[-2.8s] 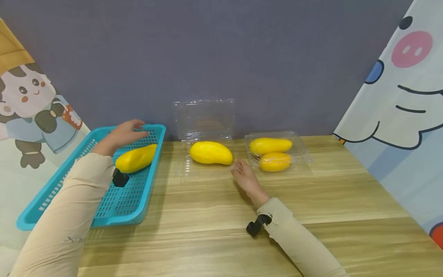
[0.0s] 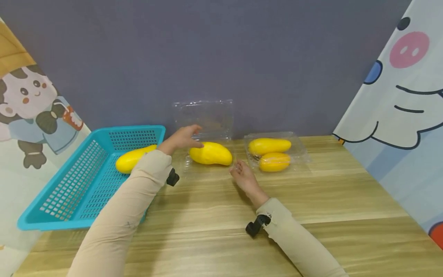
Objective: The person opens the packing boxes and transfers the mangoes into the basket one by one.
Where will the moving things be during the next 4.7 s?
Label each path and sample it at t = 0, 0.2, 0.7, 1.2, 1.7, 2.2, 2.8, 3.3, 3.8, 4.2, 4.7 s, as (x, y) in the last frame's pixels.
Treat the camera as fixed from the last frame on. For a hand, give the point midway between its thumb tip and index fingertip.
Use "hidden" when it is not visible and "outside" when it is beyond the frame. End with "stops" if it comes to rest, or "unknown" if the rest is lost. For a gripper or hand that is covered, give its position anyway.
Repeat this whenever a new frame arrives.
large curved yellow mango: (211, 154) (211, 154) (211, 154) (211, 154) (212, 154) (212, 155) (212, 155) (211, 155) (210, 150) (209, 143) (205, 140)
left hand: (204, 137) (207, 138) (211, 143) (215, 145) (217, 150) (216, 154) (216, 155) (214, 155) (213, 149) (211, 143) (209, 138)

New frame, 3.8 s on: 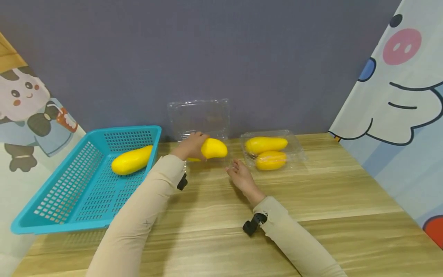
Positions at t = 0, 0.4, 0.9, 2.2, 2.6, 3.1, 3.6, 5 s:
large curved yellow mango: (206, 149) (205, 143) (201, 139) (173, 131) (161, 133) (148, 138) (134, 144) (116, 176)
left hand: (209, 149) (208, 142) (205, 137) (176, 129) (165, 129) (152, 133) (138, 140) (120, 173)

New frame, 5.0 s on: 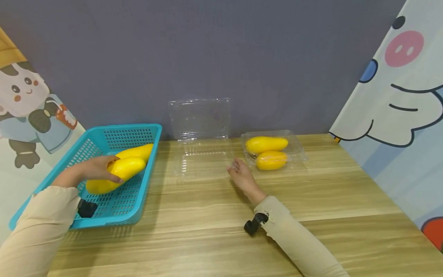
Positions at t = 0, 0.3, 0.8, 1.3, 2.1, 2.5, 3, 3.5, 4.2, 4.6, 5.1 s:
large curved yellow mango: (116, 174) (115, 176) (116, 183) (115, 183) stops
left hand: (120, 171) (119, 174) (118, 181) (117, 181) (116, 180) (119, 174) (125, 155) (144, 141) (178, 141) (197, 143) (215, 144)
right hand: (233, 164) (233, 164) (233, 163) (234, 163) (235, 161) (235, 156) (236, 148) (244, 140) (275, 142) (291, 143) (309, 145)

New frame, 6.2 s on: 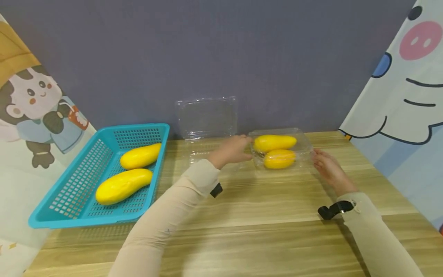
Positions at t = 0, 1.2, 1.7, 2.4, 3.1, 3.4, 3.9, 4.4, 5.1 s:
left hand: (255, 150) (271, 155) (273, 157) (272, 155) (276, 158) (275, 162) stops

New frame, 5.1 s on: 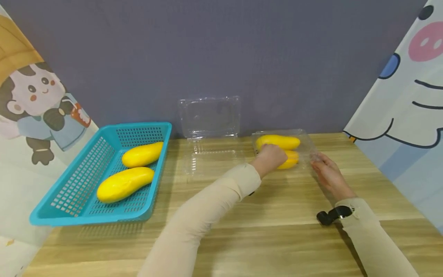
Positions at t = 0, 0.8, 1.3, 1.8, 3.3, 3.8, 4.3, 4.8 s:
left hand: (277, 162) (282, 158) (300, 157) (303, 156) (298, 155) (296, 146) (289, 135) (283, 121)

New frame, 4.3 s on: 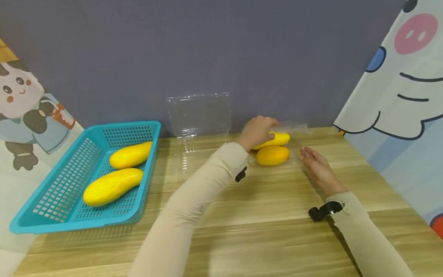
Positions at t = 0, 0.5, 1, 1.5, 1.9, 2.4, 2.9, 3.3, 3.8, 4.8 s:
clear plastic clamshell box: (273, 143) (274, 140) (274, 135) (274, 133) (273, 131) stops
left hand: (280, 131) (274, 117) (265, 107) (253, 100) (247, 101) (244, 111) (243, 115) (244, 117) (254, 122) (274, 146)

